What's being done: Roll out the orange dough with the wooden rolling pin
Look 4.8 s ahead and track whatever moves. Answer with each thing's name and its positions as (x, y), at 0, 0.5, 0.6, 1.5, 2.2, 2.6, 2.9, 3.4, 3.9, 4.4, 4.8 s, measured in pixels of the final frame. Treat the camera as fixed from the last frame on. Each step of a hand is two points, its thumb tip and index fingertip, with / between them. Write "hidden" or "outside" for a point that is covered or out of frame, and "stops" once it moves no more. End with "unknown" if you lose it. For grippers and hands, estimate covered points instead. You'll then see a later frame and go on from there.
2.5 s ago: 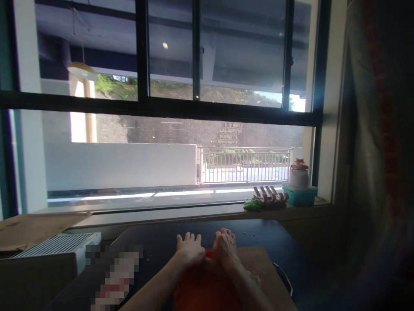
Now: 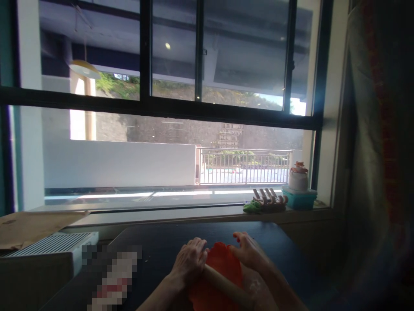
wooden rolling pin: (221, 283) (212, 280) (213, 283) (213, 285) (216, 297) (215, 291) (214, 296) (226, 263) (227, 270) (228, 282) (228, 299)
orange dough: (211, 282) (214, 284) (214, 284) (214, 284) (214, 284) (214, 284) (214, 284) (215, 281) (214, 287) (218, 290) (218, 290)
left hand: (205, 248)/(207, 243) (202, 252)/(201, 242) (203, 257)/(202, 246) (202, 264)/(199, 250) (205, 286)/(203, 264) (204, 276)/(203, 257) (193, 301)/(203, 282) outside (181, 302)/(193, 303) (212, 245)/(213, 242) (216, 262)/(217, 252)

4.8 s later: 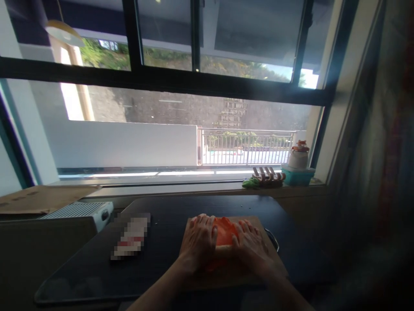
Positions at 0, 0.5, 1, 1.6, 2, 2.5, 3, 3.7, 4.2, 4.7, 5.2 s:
wooden rolling pin: (225, 251) (225, 251) (225, 253) (228, 261) (227, 256) (227, 255) (217, 238) (229, 211) (235, 221) (230, 235) (231, 239)
left hand: (215, 225)/(216, 218) (212, 226)/(210, 216) (211, 233)/(209, 220) (212, 245)/(212, 227) (210, 239)/(210, 223) (214, 237)/(210, 221) (194, 211)/(194, 205) (191, 238)/(193, 238) (203, 212)/(208, 210) (212, 212)/(214, 210) (215, 206)/(213, 201)
right hand: (235, 234)/(235, 222) (236, 236)/(238, 221) (236, 239)/(237, 223) (238, 250)/(238, 236) (236, 242)/(236, 229) (236, 240)/(234, 229) (229, 241)/(227, 236) (229, 220)/(229, 219) (242, 235)/(241, 232) (228, 233)/(227, 231) (224, 223)/(225, 211)

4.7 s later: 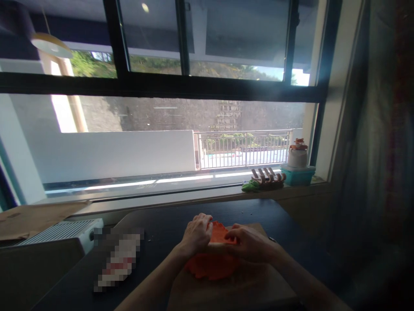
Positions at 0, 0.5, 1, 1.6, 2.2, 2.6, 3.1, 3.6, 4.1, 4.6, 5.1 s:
wooden rolling pin: (232, 249) (233, 254) (231, 257) (233, 265) (234, 269) (233, 261) (234, 264) (235, 277) (235, 260) (235, 265) (234, 269)
left hand: (210, 224)/(212, 221) (213, 217)/(212, 210) (210, 222)/(209, 212) (211, 231)/(208, 220) (212, 235)/(208, 224) (212, 227)/(208, 217) (212, 234)/(208, 224) (211, 242)/(206, 231) (214, 228)/(208, 218) (213, 234)/(206, 223) (213, 239)/(206, 226)
right hand: (229, 248)/(228, 246) (224, 235)/(224, 221) (223, 240)/(224, 228) (221, 247)/(222, 235) (221, 251)/(221, 239) (222, 241)/(222, 234) (218, 248)/(220, 240) (218, 260)/(218, 247) (224, 235)/(225, 228) (223, 243)/(224, 234) (222, 248)/(223, 237)

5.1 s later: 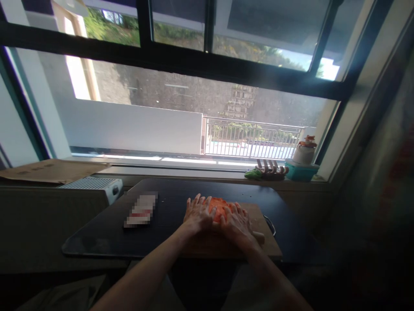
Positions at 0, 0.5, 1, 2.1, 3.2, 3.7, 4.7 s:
wooden rolling pin: (230, 232) (229, 228) (229, 228) (229, 227) (230, 225) (230, 229) (231, 223)
left hand: (215, 207)/(210, 198) (216, 201)/(211, 193) (215, 203)/(209, 195) (214, 200)/(210, 191) (202, 175)/(197, 167) (190, 190)/(186, 182) (205, 179)/(200, 171)

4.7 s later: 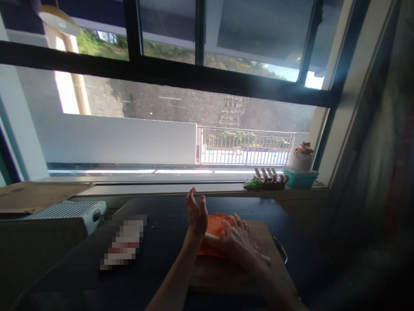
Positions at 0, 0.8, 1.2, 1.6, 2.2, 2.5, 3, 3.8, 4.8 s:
wooden rolling pin: (234, 249) (231, 242) (232, 257) (231, 249) (228, 248) (238, 236) (240, 227) (232, 238) (230, 234)
left hand: (201, 197)/(195, 188) (212, 217)/(209, 204) (204, 238)/(205, 222) (207, 227)/(207, 214) (194, 225)/(189, 232) (201, 229)/(201, 227) (210, 203)/(213, 201) (221, 210)/(221, 207) (217, 220)/(213, 211)
right hand: (224, 230)/(222, 221) (226, 222)/(226, 214) (220, 243)/(218, 233) (224, 231)/(223, 221) (234, 255)/(229, 252) (247, 242)/(238, 238) (248, 238)/(238, 227) (243, 241)/(235, 242) (228, 221)/(228, 222)

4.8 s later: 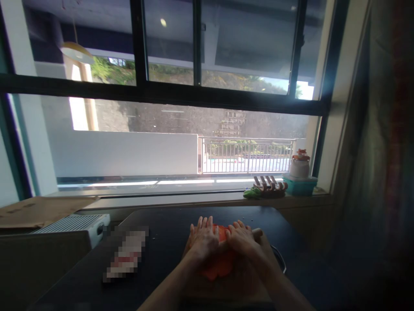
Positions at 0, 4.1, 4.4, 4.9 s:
wooden rolling pin: (230, 244) (232, 247) (239, 258) (243, 247)
left hand: (217, 230)/(214, 221) (216, 237)/(213, 223) (212, 253)/(211, 233) (195, 244)/(192, 250)
right hand: (228, 231)/(228, 232) (228, 234)/(227, 230) (243, 265)/(235, 246) (252, 253)/(239, 244)

